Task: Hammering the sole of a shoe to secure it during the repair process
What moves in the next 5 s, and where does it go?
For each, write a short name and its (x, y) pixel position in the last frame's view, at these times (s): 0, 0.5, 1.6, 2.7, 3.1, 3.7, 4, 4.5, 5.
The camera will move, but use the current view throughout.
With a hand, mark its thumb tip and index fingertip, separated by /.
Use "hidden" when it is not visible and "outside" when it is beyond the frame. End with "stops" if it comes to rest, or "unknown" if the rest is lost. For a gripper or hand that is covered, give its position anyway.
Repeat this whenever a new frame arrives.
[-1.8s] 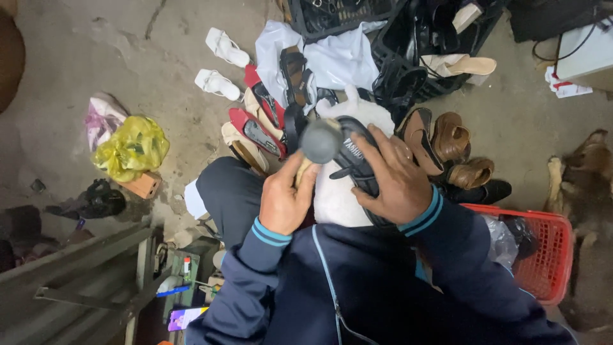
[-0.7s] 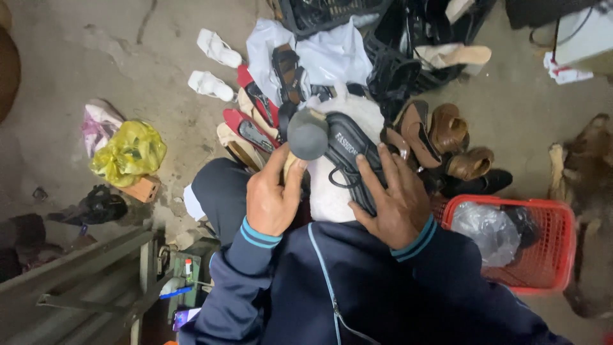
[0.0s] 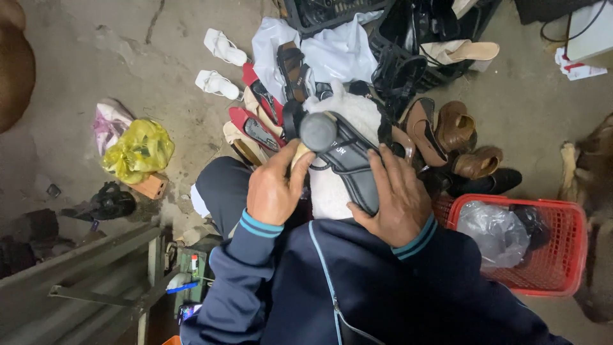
rubber mallet with wooden handle: (317, 134) (321, 137) (347, 162) (331, 165) (320, 179) (322, 177) (327, 174) (338, 167) (351, 166)
black FASHION sandal: (356, 165) (359, 165) (331, 148) (352, 158) (351, 158) (351, 156) (352, 159) (360, 163) (338, 148)
left hand: (311, 156)/(301, 142) (315, 160)/(304, 138) (333, 181)/(326, 159) (321, 184)/(314, 169) (309, 197)/(309, 182) (312, 196)/(313, 180) (318, 191)/(315, 174) (327, 184)/(320, 169) (337, 185)/(331, 165)
right hand: (350, 200)/(368, 152) (349, 200)/(368, 152) (346, 199)/(372, 152) (345, 196)/(371, 149) (346, 199)/(373, 150) (345, 197)/(370, 147) (356, 191)/(373, 149) (359, 183)/(381, 146) (369, 180)/(380, 143)

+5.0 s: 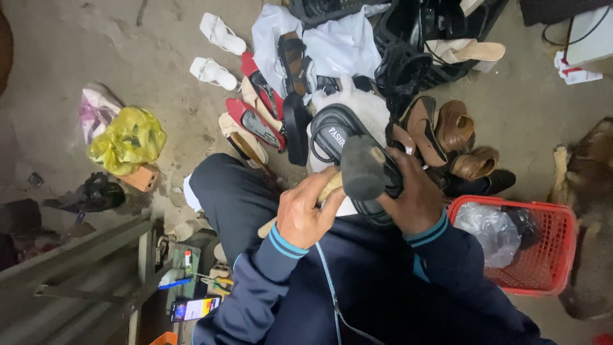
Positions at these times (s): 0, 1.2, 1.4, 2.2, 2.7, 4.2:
rubber mallet with wooden handle: (360, 170) (343, 168) (342, 167) (342, 167) (331, 171) (327, 176)
black FASHION sandal: (345, 149) (365, 159) (365, 160) (364, 159) (361, 159) (360, 159)
left hand: (346, 188)/(339, 168) (331, 187)/(326, 173) (329, 186)/(325, 174) (330, 184)/(326, 176) (319, 190)/(322, 180) (316, 198)/(318, 186)
right hand: (375, 183)/(389, 145) (365, 182)/(390, 144) (365, 182)/(389, 143) stops

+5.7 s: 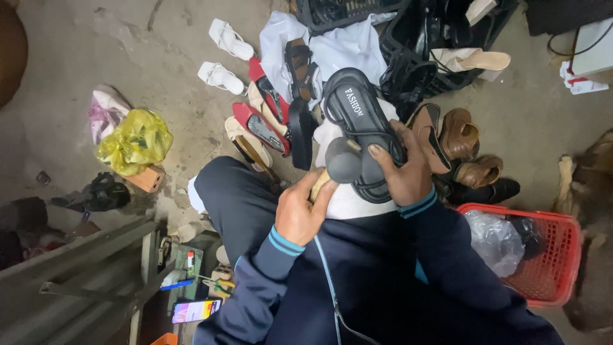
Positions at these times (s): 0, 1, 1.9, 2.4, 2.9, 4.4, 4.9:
rubber mallet with wooden handle: (342, 162) (345, 173) (338, 173) (345, 178) (358, 183) (294, 152) (277, 151)
black FASHION sandal: (365, 132) (371, 131) (361, 128) (331, 115) (351, 120) (344, 103) (368, 96)
left hand: (331, 183)/(327, 167) (331, 198)/(333, 179) (331, 197)/(328, 182) (339, 200)/(329, 187) (350, 205)/(342, 186) (292, 170)/(291, 156) (283, 170)/(281, 160)
right hand: (373, 143)/(396, 116) (378, 143)/(402, 116) (367, 142)/(388, 116) (341, 138)/(359, 110) (359, 142)/(378, 115) (341, 86)/(351, 65) (376, 78)/(389, 65)

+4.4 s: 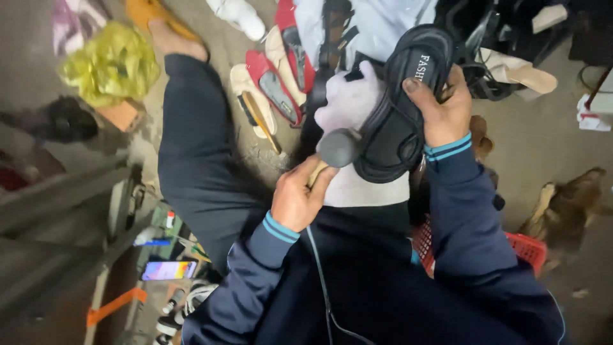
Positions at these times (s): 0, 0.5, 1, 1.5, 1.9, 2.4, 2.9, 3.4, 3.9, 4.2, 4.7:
rubber mallet with wooden handle: (337, 149) (319, 144) (344, 148) (343, 147) (349, 157) (341, 163) (354, 212) (320, 195) (297, 161) (306, 155) (299, 143)
black FASHION sandal: (404, 103) (437, 106) (448, 105) (444, 104) (436, 100) (424, 112) (452, 155) (395, 136) (363, 90) (371, 86) (363, 92)
left hand: (332, 170)/(331, 152) (323, 169)/(321, 155) (341, 170)/(339, 158) (339, 170)/(335, 169) (345, 179)/(343, 170) (335, 185)/(328, 167) (338, 233)/(343, 206) (308, 212)/(311, 207) (285, 181)/(283, 156) (299, 179)/(300, 160) (305, 170)/(298, 184)
right hand: (411, 84)/(427, 60) (457, 89)/(472, 76) (473, 88)/(485, 73) (472, 87)/(486, 72) (462, 85)/(479, 71) (449, 105)/(474, 95) (474, 157)/(501, 161) (407, 137)/(445, 120) (396, 92)/(412, 65) (443, 64)/(373, 38) (412, 76)/(395, 65)

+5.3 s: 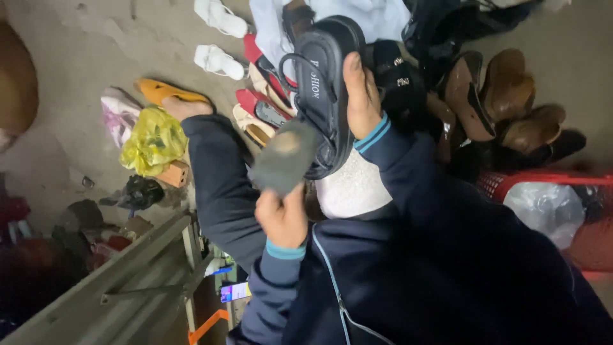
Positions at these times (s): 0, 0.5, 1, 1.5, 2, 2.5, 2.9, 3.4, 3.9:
rubber mallet with wooden handle: (284, 160) (280, 170) (299, 160) (283, 200) (225, 238) (219, 230) (277, 165) (301, 167) (277, 152)
black FASHION sandal: (326, 96) (330, 125) (336, 133) (335, 164) (334, 166) (317, 178) (338, 166) (336, 155) (336, 135)
left hand: (297, 182)/(295, 191) (295, 191)/(301, 206) (302, 187)/(303, 194) (280, 227)/(276, 243) (241, 258)/(264, 271) (229, 253)/(253, 275) (281, 198)/(285, 202) (301, 187)/(294, 165) (281, 182)/(287, 181)
right hand: (354, 61)/(344, 57) (363, 88)/(365, 78) (369, 97)/(368, 81) (347, 157)/(333, 119) (361, 153)/(343, 119) (333, 162)/(307, 117) (299, 133)/(303, 97) (336, 175)/(337, 120) (330, 174)/(350, 117)

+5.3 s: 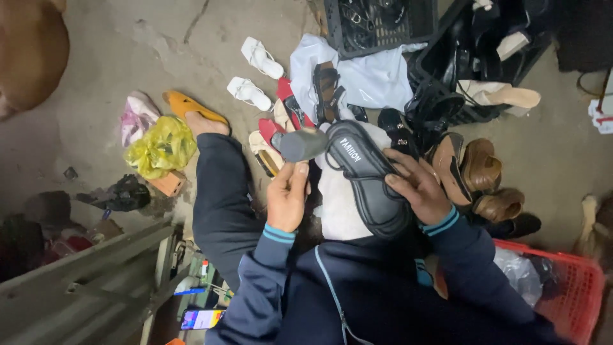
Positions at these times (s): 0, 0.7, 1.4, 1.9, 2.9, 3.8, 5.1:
rubber mallet with wooden handle: (303, 148) (319, 170) (336, 170) (329, 164) (324, 182) (322, 183) (325, 173)
black FASHION sandal: (369, 178) (364, 146) (364, 138) (385, 117) (401, 128) (392, 133) (373, 161)
left hand: (302, 163)/(309, 182) (319, 192)/(322, 203) (325, 191)/(323, 196) (327, 184)/(314, 202) (316, 202)/(312, 213) (316, 202)/(319, 189) (321, 196)/(320, 202)
right hand: (387, 175)/(385, 149) (386, 141)/(390, 124) (346, 114)/(357, 96) (387, 100)/(401, 83) (409, 122)/(428, 120) (470, 103)/(461, 103) (423, 152)/(439, 129)

